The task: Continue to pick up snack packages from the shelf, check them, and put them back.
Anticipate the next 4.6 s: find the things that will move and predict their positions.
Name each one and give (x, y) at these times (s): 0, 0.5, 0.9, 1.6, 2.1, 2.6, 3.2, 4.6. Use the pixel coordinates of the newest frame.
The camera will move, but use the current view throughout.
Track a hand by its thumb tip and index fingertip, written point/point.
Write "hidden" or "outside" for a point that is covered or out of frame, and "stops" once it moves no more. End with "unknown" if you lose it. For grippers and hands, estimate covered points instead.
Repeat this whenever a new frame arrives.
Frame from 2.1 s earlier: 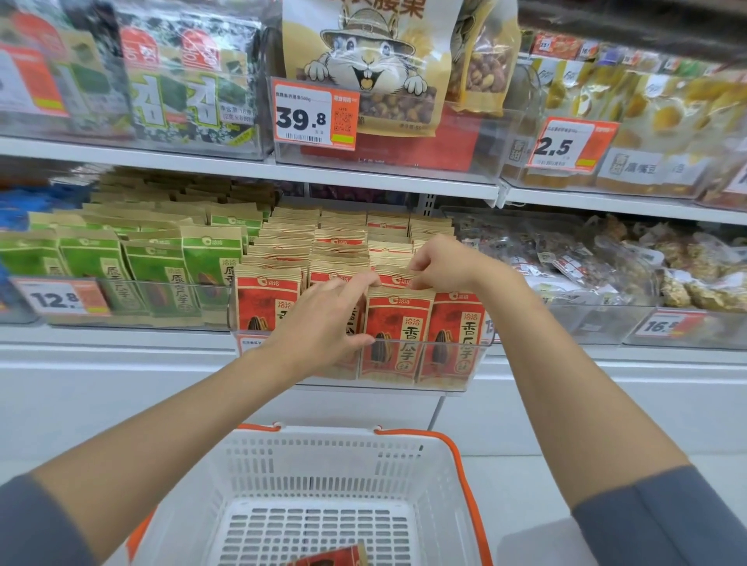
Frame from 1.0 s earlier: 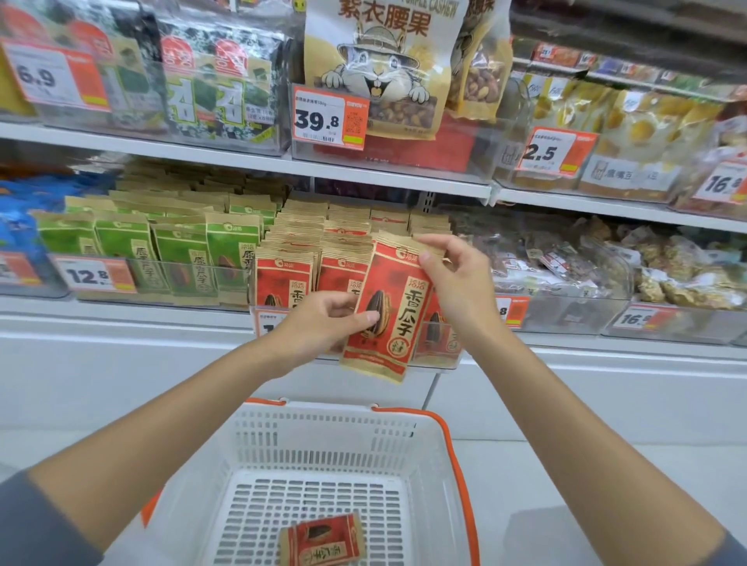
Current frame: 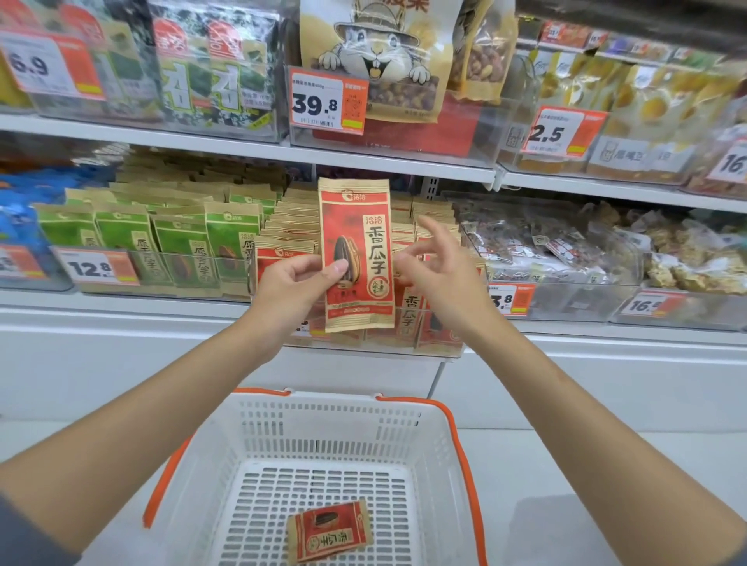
red sunflower seed packet: (356, 254) (352, 258) (352, 250) (348, 260) (372, 304) (373, 308) (381, 311) (353, 257)
left hand: (343, 266)/(348, 266) (335, 262)/(345, 266) (334, 255)/(341, 232) (362, 283)/(370, 275) (373, 341)/(384, 289) (364, 339)/(387, 303) (370, 324)/(387, 302) (341, 266)/(348, 253)
right hand: (395, 252)/(416, 212) (370, 329)/(362, 258) (383, 324)/(371, 250) (370, 334)/(356, 263) (386, 263)/(395, 220) (390, 267)/(388, 239) (407, 259)/(419, 251) (372, 328)/(370, 274)

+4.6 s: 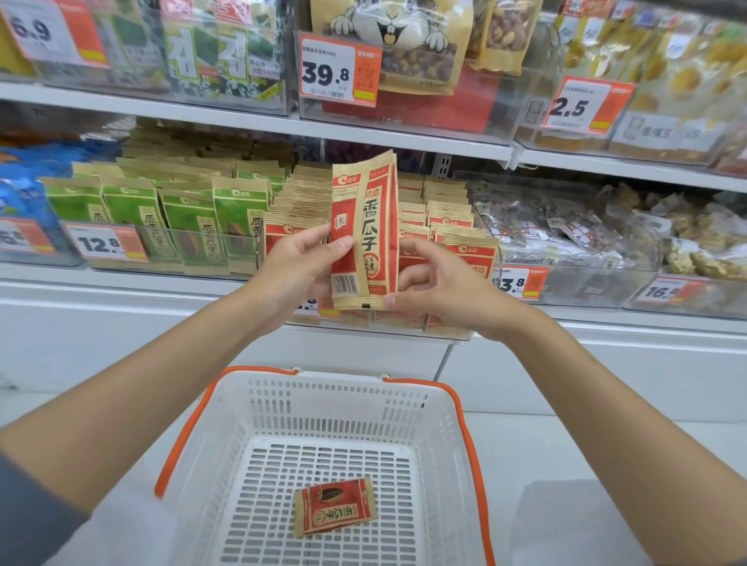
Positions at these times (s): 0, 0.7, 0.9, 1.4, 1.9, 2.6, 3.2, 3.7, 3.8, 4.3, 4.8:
red sunflower seed packet: (364, 233) (359, 237) (370, 252) (406, 267) (454, 165) (424, 214) (413, 226) (404, 226) (404, 226) hidden hidden
red sunflower seed packet: hidden hidden hidden hidden hidden hidden hidden hidden (405, 210) (451, 138) (394, 272)
left hand: (352, 242)/(359, 229) (368, 264)/(376, 259) (369, 279)/(391, 264) (383, 282)/(404, 266) (402, 255)/(408, 228) (397, 247)/(392, 195) (398, 257)/(399, 215) (392, 257)/(398, 228) (392, 262)/(398, 222) (352, 223)/(360, 204) (381, 290)/(390, 277)
right hand: (382, 306)/(381, 252) (375, 313)/(364, 244) (387, 263)/(394, 212) (429, 229)/(433, 214) (493, 147)/(497, 138) (451, 190)/(440, 188) (426, 225)/(434, 254) (412, 240)/(427, 238) (415, 238)/(431, 240) (492, 72)/(500, 59) (410, 207)/(424, 209)

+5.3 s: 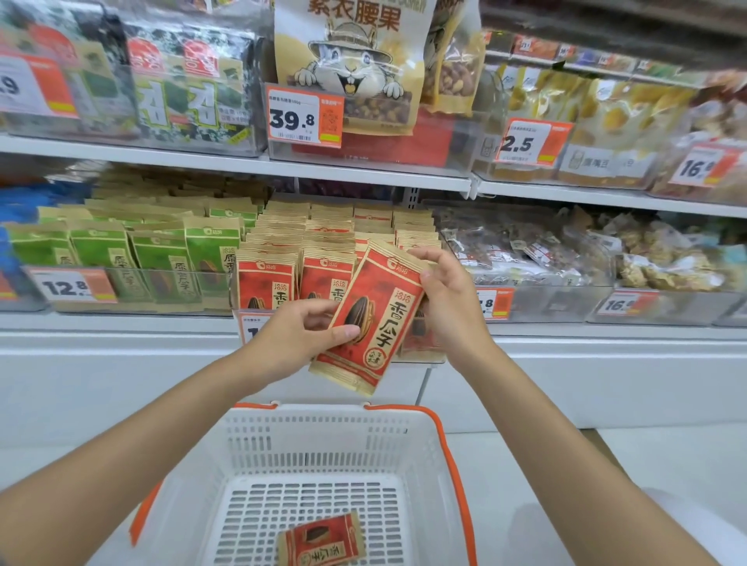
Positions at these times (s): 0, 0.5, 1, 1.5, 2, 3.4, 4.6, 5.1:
red sunflower seed packet: (371, 317) (352, 279) (348, 276) (341, 269) (358, 300) (370, 317) (353, 309) (351, 302)
left hand: (356, 328)/(361, 313) (345, 293)/(340, 286) (334, 289)/(331, 275) (348, 293)/(358, 283) (361, 328)/(362, 292) (354, 317)/(352, 288) (369, 316)/(361, 284) (354, 302)/(362, 279)
right hand: (427, 266)/(410, 255) (331, 341)/(361, 298) (375, 347)/(371, 304) (355, 347)/(352, 291) (363, 305)/(365, 273) (412, 289)/(416, 268) (360, 322)/(351, 316) (374, 289)/(373, 252)

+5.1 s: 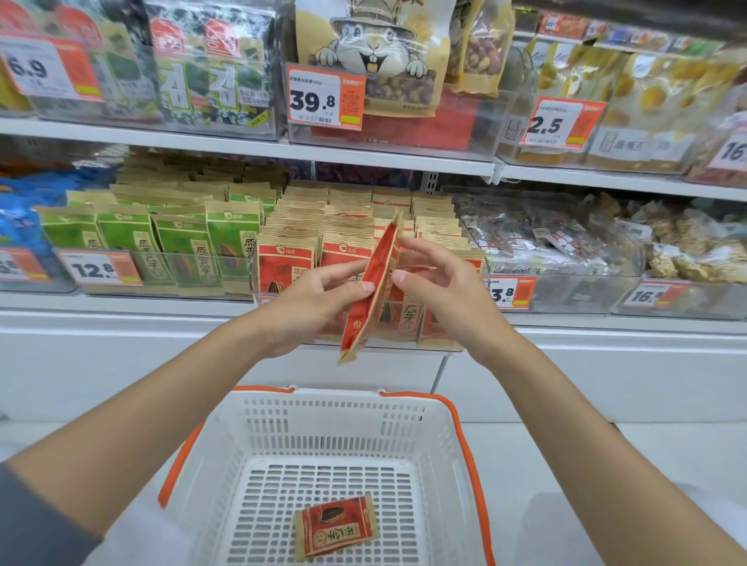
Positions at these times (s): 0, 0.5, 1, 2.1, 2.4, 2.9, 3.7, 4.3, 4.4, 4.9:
red sunflower seed packet: (371, 287) (415, 262) (425, 194) (394, 234) (394, 234) hidden hidden hidden hidden hidden
red sunflower seed packet: hidden hidden hidden hidden (393, 220) (414, 169) (385, 281) (361, 249) (357, 245) (353, 239)
left hand: (375, 287)/(383, 264) (374, 261)/(392, 248) (387, 253)/(388, 233) (381, 241)/(381, 222) (364, 231)/(367, 211) (351, 224)/(353, 197) (367, 306)/(365, 286) (341, 270)/(346, 264) (340, 266)/(339, 258) (330, 254)/(338, 244)
right hand: (395, 273)/(395, 236) (445, 212)/(435, 205) (455, 159)/(442, 149) (417, 220)/(406, 220) (402, 236)/(396, 218) (430, 126)/(423, 121) (420, 216)/(411, 224) (373, 268)/(383, 230) (336, 301)/(362, 246) (385, 307)/(388, 227)

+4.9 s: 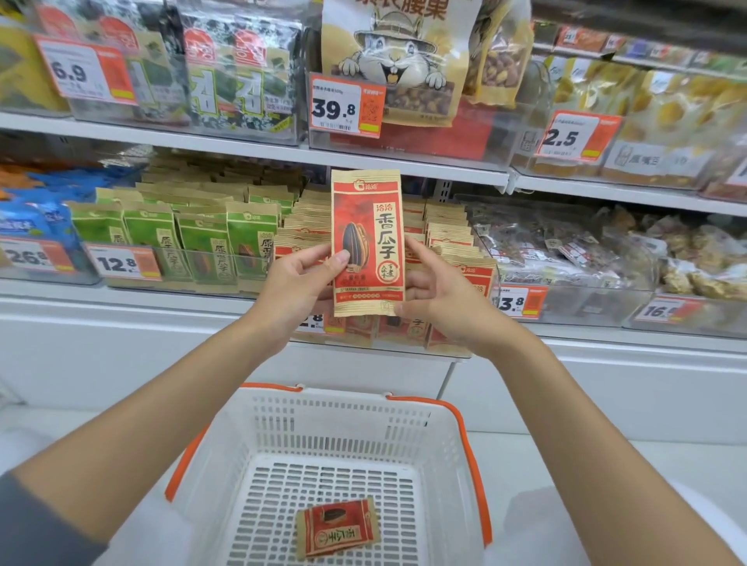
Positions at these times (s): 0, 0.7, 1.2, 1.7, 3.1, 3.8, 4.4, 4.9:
red sunflower seed packet: (368, 243) (365, 240) (371, 257) (382, 295) (379, 298) (386, 309) (376, 304) (428, 273)
left hand: (345, 256)/(353, 247) (386, 275)/(374, 250) (377, 303)/(378, 272) (362, 347)/(390, 330) (364, 285)/(372, 257) (390, 312)/(402, 285) (388, 298)/(399, 278) (381, 272)/(396, 259)
right hand: (396, 310)/(402, 232) (387, 315)/(382, 237) (385, 285)/(381, 234) (382, 270)/(405, 216) (404, 256)/(403, 276) (397, 259)/(388, 277) (407, 262)/(410, 235) (450, 235)/(453, 221)

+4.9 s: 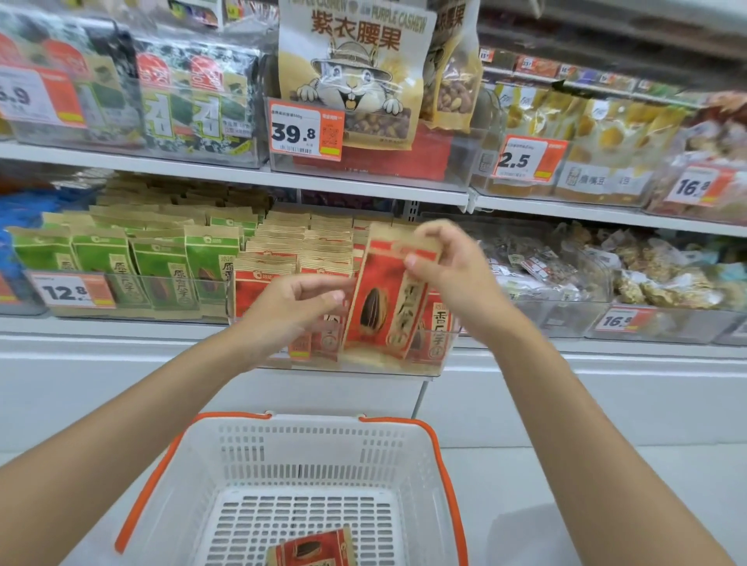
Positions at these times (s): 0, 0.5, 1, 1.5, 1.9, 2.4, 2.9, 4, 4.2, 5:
red sunflower seed packet: (389, 296) (404, 192) (380, 259) (376, 255) (374, 258) hidden hidden hidden hidden hidden
red sunflower seed packet: hidden hidden hidden hidden hidden (381, 224) (362, 273) (333, 274) (330, 273) (327, 272)
left hand: (342, 297)/(357, 282) (370, 280)/(367, 251) (366, 286)/(364, 254) (366, 292)/(362, 253) (362, 286)/(355, 251) (351, 269)/(342, 239) (319, 275)/(332, 269) (314, 288)/(330, 289) (310, 282)/(323, 286) (305, 285)/(318, 280)
right hand: (409, 257)/(410, 245) (433, 166)/(437, 155) (393, 257)/(384, 256) (384, 250)/(379, 258) (378, 266)/(376, 227) (390, 205)/(395, 215) (396, 220)/(392, 211) (358, 285)/(378, 245) (314, 334)/(337, 282) (355, 310)/(348, 276)

